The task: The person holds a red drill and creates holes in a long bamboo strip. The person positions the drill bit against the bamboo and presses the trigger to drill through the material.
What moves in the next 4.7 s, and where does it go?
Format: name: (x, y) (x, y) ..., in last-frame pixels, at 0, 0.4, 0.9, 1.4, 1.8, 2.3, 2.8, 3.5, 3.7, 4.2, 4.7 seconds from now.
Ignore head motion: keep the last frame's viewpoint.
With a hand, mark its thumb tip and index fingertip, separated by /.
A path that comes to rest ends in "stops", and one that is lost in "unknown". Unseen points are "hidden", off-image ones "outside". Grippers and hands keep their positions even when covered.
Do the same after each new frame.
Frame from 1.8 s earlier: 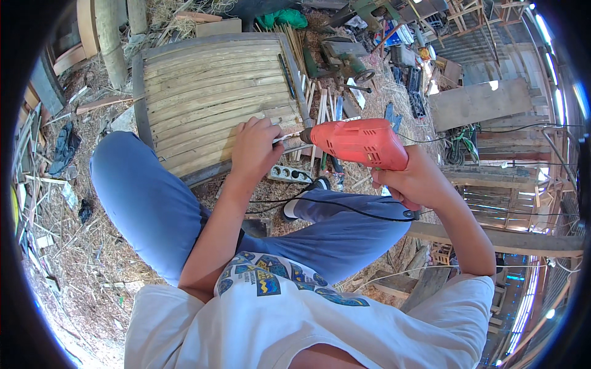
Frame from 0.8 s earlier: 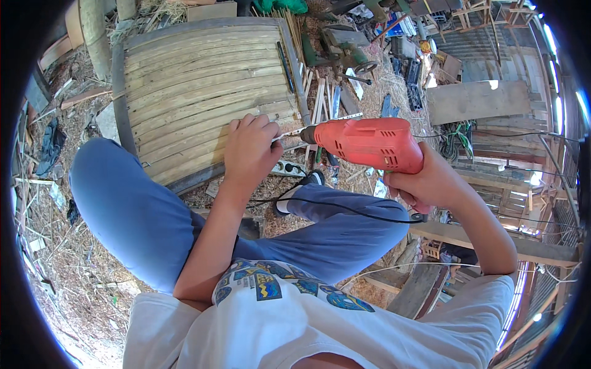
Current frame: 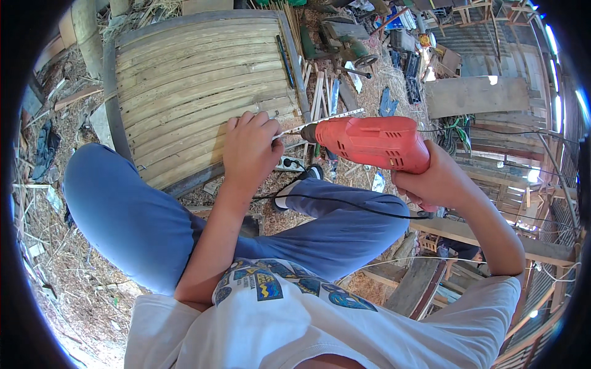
red corded drill: (374, 143) (373, 145) (373, 149) (358, 139) (416, 127) (382, 164) (373, 165) (372, 162) (373, 155) (375, 136) (374, 131)
thin bamboo strip with holes: (319, 123) (318, 123) (312, 128) (305, 134) (322, 132) (321, 123) (321, 124) (320, 124) (319, 124) (298, 129) (297, 129)
right hand: (393, 175)/(404, 170) (392, 178)/(403, 175) (385, 185)/(397, 181) (377, 174)/(388, 169) (417, 167)/(417, 166) (389, 201)/(392, 201) (382, 201)/(385, 201) (380, 196)/(387, 198) (387, 188)/(393, 190) (397, 170)/(406, 174) (398, 167)/(407, 172)

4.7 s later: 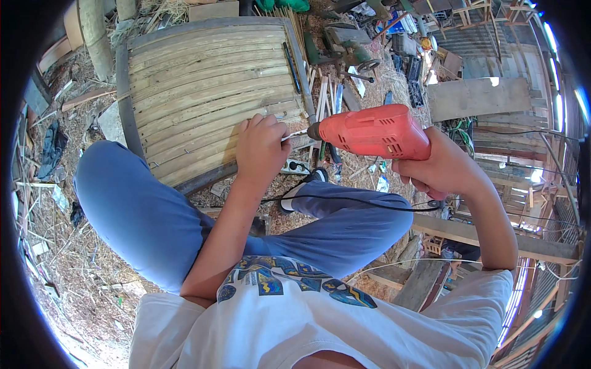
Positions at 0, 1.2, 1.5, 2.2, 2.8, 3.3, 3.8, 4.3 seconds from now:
right hand: (400, 165)/(408, 171) (397, 164)/(409, 153) (396, 162)/(408, 154) (396, 164)/(412, 147) stops

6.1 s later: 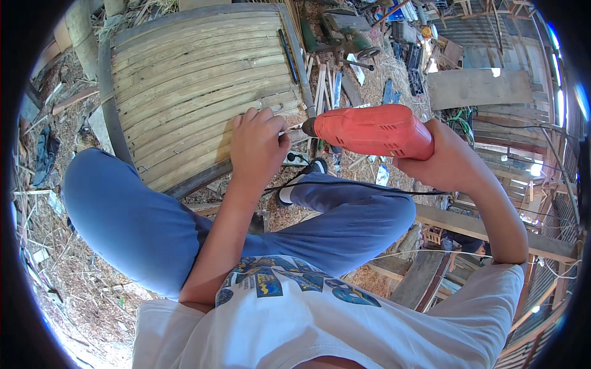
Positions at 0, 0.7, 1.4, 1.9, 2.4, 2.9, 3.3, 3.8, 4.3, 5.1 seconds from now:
red corded drill: (377, 130) (376, 132) (373, 129) (421, 121) (429, 110) (446, 134) (424, 138) (394, 133) (413, 133) (417, 136)
thin bamboo strip with holes: (297, 126) (297, 127) (294, 127) (316, 119) (315, 115) (322, 114) (316, 109) (305, 110) (307, 113) (323, 115)
left hand: (281, 135)/(278, 132) (281, 135)/(279, 132) (282, 133)/(279, 130) (281, 132)/(276, 127) (267, 133)/(262, 128) (268, 113)/(266, 105) (263, 112)/(263, 103) (260, 113)/(260, 103) (254, 120)/(251, 107) (262, 117)/(282, 105)
right hand: (396, 164)/(414, 139) (398, 160)/(411, 143) (395, 159)/(411, 148) (430, 167)/(429, 158) (417, 133)/(410, 123) (440, 150)/(427, 136) (420, 162)/(403, 146) (388, 165)/(391, 152) (396, 165)/(394, 151) (404, 166)/(399, 148)

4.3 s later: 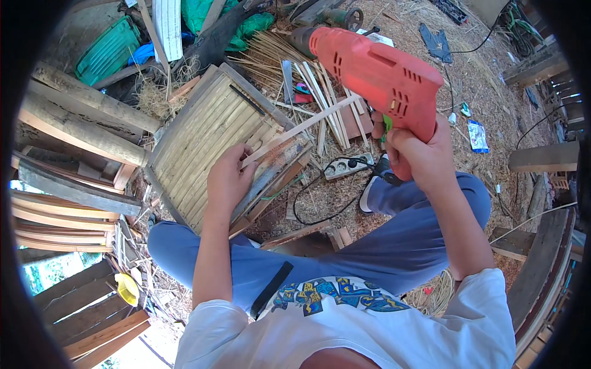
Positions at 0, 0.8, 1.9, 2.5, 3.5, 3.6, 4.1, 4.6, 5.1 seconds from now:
red corded drill: (383, 77) (393, 75) (392, 79) (389, 80) (392, 77) (409, 70) (398, 81) (397, 86) (388, 97)
left hand: (254, 162)/(248, 153) (253, 158)/(260, 141) (255, 161)/(250, 142) (256, 156)/(255, 151) (267, 162)/(264, 156) stops
right hand: (387, 133)/(376, 117) (398, 128)/(384, 108) (398, 129)/(383, 108) (396, 131)/(381, 108) (404, 137)/(384, 111) (410, 137)/(392, 107) (400, 153)/(389, 122) (408, 130)/(387, 122) (397, 151)/(380, 131)

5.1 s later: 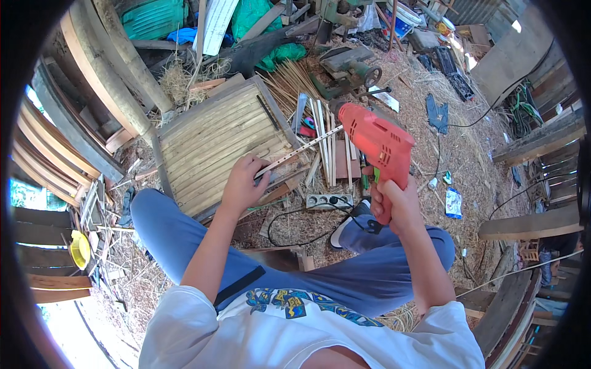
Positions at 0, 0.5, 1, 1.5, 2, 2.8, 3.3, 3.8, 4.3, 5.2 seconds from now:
red corded drill: (380, 141) (359, 148) (366, 153) (360, 174) (355, 180) (348, 154) (339, 160) (347, 168) (338, 193) (317, 171)
thin bamboo strip with holes: (301, 149) (291, 158) (298, 154) (295, 156) (294, 158) (296, 157) (291, 162) (291, 163) (304, 149) (300, 149)
right hand: (378, 183)/(367, 167) (356, 200)/(351, 184) (362, 199)/(354, 187) (351, 229)/(352, 203) (347, 232)/(350, 208) (342, 206)/(341, 192) (342, 209)/(340, 194) (350, 221)/(351, 211) (339, 249)/(341, 240) (325, 218)/(326, 214)

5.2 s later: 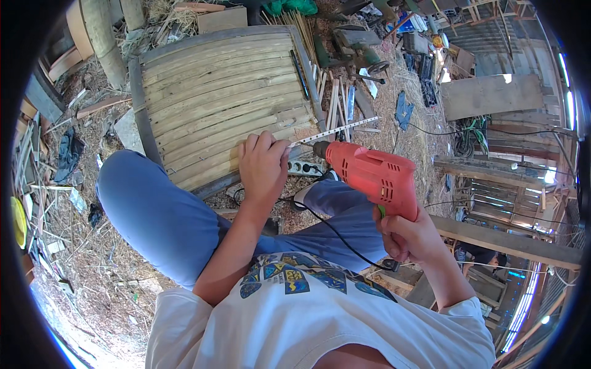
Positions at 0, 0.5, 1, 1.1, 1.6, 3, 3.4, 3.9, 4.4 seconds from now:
right hand: (381, 219)/(376, 214) (381, 220)/(376, 213) (381, 221)/(376, 213) (382, 220)/(377, 212) (382, 221)/(377, 213) (384, 221)/(377, 210) (384, 220)/(378, 212) (393, 211)/(381, 200) (396, 211)/(380, 205)

